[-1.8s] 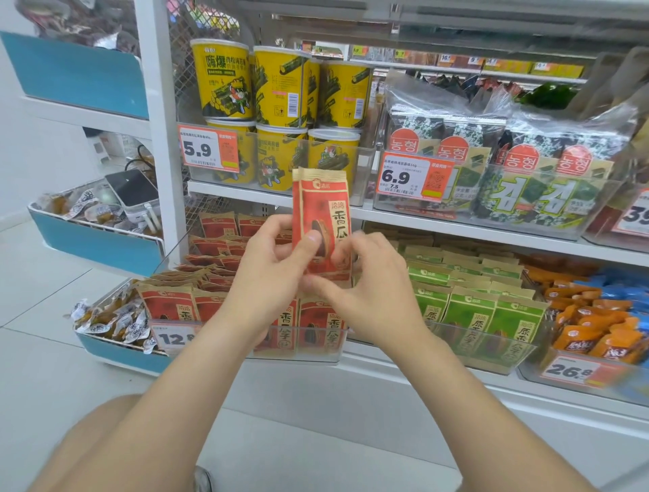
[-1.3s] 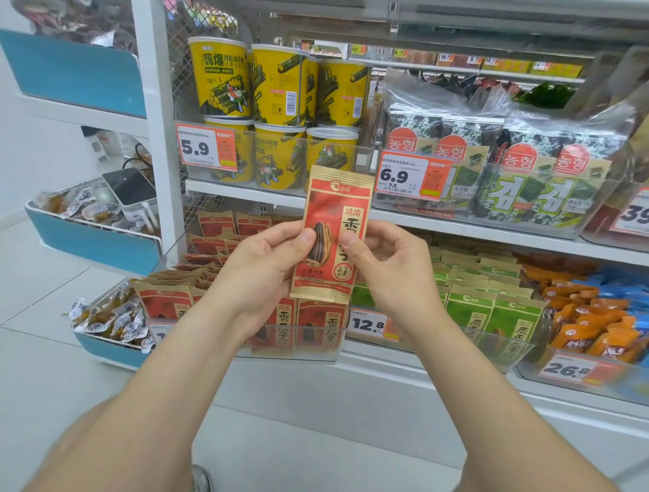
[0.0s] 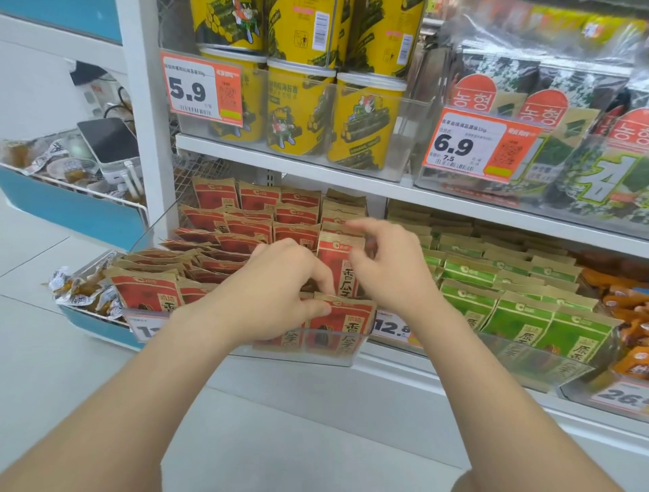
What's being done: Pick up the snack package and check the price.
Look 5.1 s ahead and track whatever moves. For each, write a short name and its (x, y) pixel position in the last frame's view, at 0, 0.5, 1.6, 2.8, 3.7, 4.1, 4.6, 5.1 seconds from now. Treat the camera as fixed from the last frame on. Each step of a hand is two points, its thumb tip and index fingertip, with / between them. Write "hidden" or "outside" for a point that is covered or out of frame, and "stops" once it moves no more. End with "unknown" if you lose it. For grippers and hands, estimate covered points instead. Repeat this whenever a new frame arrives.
red sunflower seed packet: hidden hidden (366, 257) (313, 247) (359, 181) (354, 183) (331, 207) (362, 237)
left hand: (336, 303)/(333, 301) (339, 314)/(338, 300) (376, 204)/(374, 214) (286, 176)/(318, 199) (350, 209)/(357, 176) (348, 235)/(348, 178) (319, 198)/(339, 193) (328, 199)/(335, 245)
right hand: (356, 245)/(341, 229) (347, 262)/(342, 247) (393, 204)/(379, 207) (320, 269)/(333, 240) (369, 208)/(374, 227) (372, 205)/(373, 243) (327, 257)/(355, 260) (381, 199)/(371, 202)

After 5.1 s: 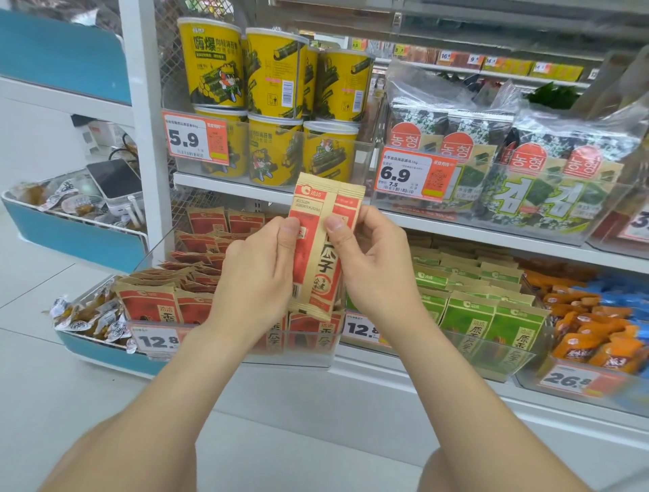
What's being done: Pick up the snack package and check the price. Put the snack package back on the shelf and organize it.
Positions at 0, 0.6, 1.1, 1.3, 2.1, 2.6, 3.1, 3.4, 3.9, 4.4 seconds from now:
red sunflower seed packet: (320, 246) (322, 260) (314, 274) (315, 270) (313, 255) (311, 263) (282, 246) (305, 214) (306, 226) (284, 224)
left hand: (291, 219)/(300, 254) (293, 224)/(314, 247) (298, 226)/(291, 252) (297, 225)/(293, 248) (313, 228)/(320, 213) (304, 224)/(311, 254) (261, 210)/(276, 214) (319, 232)/(298, 204) (308, 247)/(306, 210) (305, 249)/(275, 202)
right hand: (334, 217)/(328, 220) (351, 217)/(333, 232) (325, 220)/(325, 246) (332, 218)/(332, 242) (328, 222)/(316, 224) (320, 226)/(313, 232) (281, 267)/(289, 236) (329, 222)/(328, 243) (319, 227)/(312, 254) (307, 264)/(303, 276)

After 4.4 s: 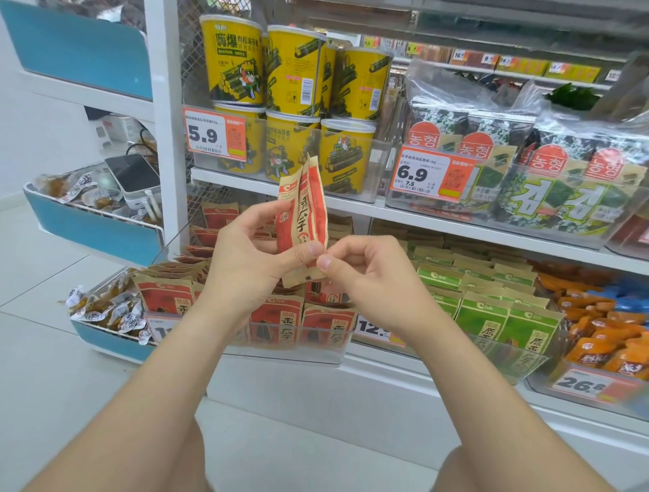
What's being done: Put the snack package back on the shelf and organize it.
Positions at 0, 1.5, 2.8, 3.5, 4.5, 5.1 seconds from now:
red sunflower seed packet: (302, 221) (345, 234) (326, 285) (327, 271) (334, 280) hidden
red sunflower seed packet: hidden hidden hidden hidden (339, 229) (328, 259)
left hand: (323, 246)/(294, 199) (303, 230)/(317, 244) (322, 306)/(309, 305) (328, 310)/(323, 293) (320, 258)/(315, 268) (305, 208)/(310, 205)
right hand: (324, 261)/(320, 273) (360, 229)/(382, 199) (339, 274)/(324, 270) (348, 257)/(331, 243) (359, 218)/(355, 207) (359, 208)/(347, 232)

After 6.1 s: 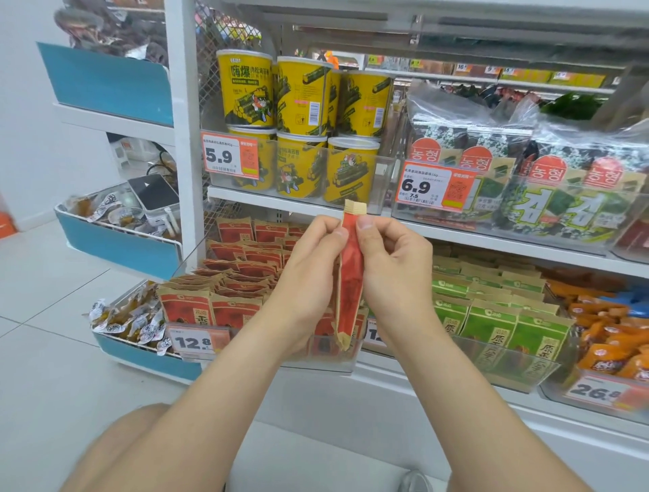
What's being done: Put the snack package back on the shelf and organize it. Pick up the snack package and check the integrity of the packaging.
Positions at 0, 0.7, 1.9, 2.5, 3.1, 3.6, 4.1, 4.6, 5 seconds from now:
red sunflower seed packet: (349, 274) (331, 235) (338, 270) (343, 286) (345, 293) (343, 291) (335, 274) (344, 230) (349, 234)
left hand: (346, 228)/(354, 246) (327, 222)/(328, 224) (317, 250)/(344, 255) (347, 247)/(332, 250) (326, 247)/(334, 252) (351, 246)/(348, 247) (324, 235)/(332, 234) (348, 259)/(351, 235) (346, 269)/(346, 235)
right hand: (366, 222)/(351, 226) (331, 245)/(342, 259) (358, 246)/(350, 247) (355, 241)/(346, 246) (352, 245)/(341, 253) (356, 248)/(349, 247) (335, 267)/(335, 257) (355, 239)/(353, 258) (360, 242)/(366, 267)

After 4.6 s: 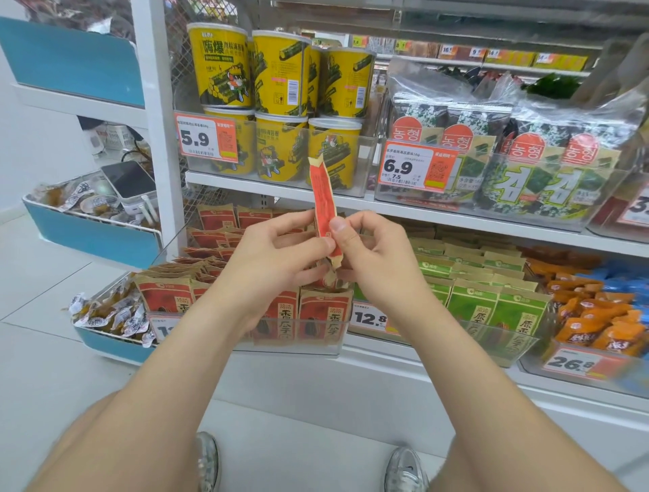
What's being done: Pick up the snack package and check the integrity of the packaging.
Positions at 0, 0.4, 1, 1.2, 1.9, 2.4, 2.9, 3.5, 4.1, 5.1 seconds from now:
red sunflower seed packet: (324, 211) (331, 216) (318, 227) (321, 226) (330, 219) (326, 259) (332, 263) (314, 274) (328, 235) (348, 223)
left hand: (329, 240)/(332, 216) (328, 250)/(328, 217) (327, 251)/(307, 217) (329, 243)/(306, 220) (316, 240)/(315, 234) (323, 239)/(309, 249) (320, 236)/(322, 229) (310, 224)/(331, 231) (322, 231)/(329, 221) (331, 309)/(318, 262)
right hand: (336, 220)/(335, 239) (342, 223)/(348, 248) (324, 242)/(330, 269) (335, 239)/(332, 260) (334, 231)/(341, 223) (335, 239)/(323, 242) (332, 238)/(320, 241) (349, 225)/(345, 230) (339, 213)/(341, 238) (356, 234)/(375, 212)

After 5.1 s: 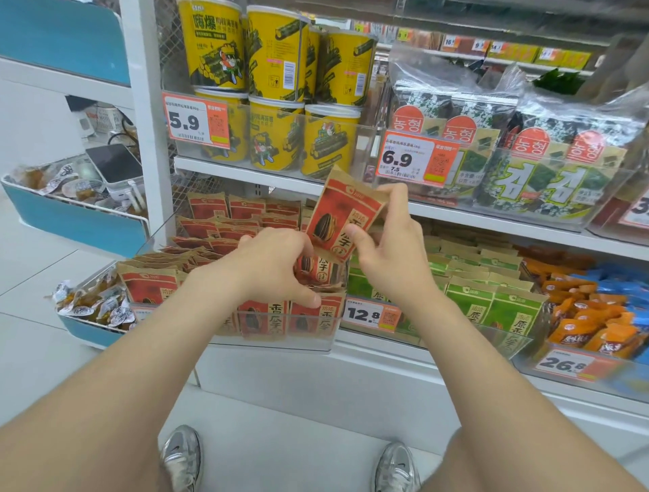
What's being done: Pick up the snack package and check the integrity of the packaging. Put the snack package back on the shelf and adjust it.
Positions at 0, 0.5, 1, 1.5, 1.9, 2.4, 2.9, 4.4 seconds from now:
red sunflower seed packet: (343, 215) (321, 255) (315, 251) (313, 244) (314, 230) hidden hidden hidden
red sunflower seed packet: hidden hidden hidden hidden (313, 258) (325, 228) (332, 207) (334, 181)
left hand: (323, 304)/(311, 255) (325, 286)/(313, 280) (322, 285)/(310, 271) (329, 290)/(306, 283) (326, 285)/(311, 273) (308, 256)/(293, 263) (345, 209)/(346, 191) (332, 216)/(334, 175)
right hand: (351, 227)/(372, 205) (330, 245)/(331, 247) (331, 246)/(315, 234) (322, 228)/(323, 242) (327, 249)/(322, 241) (334, 214)/(337, 208) (348, 177)/(349, 177) (345, 194)/(332, 221)

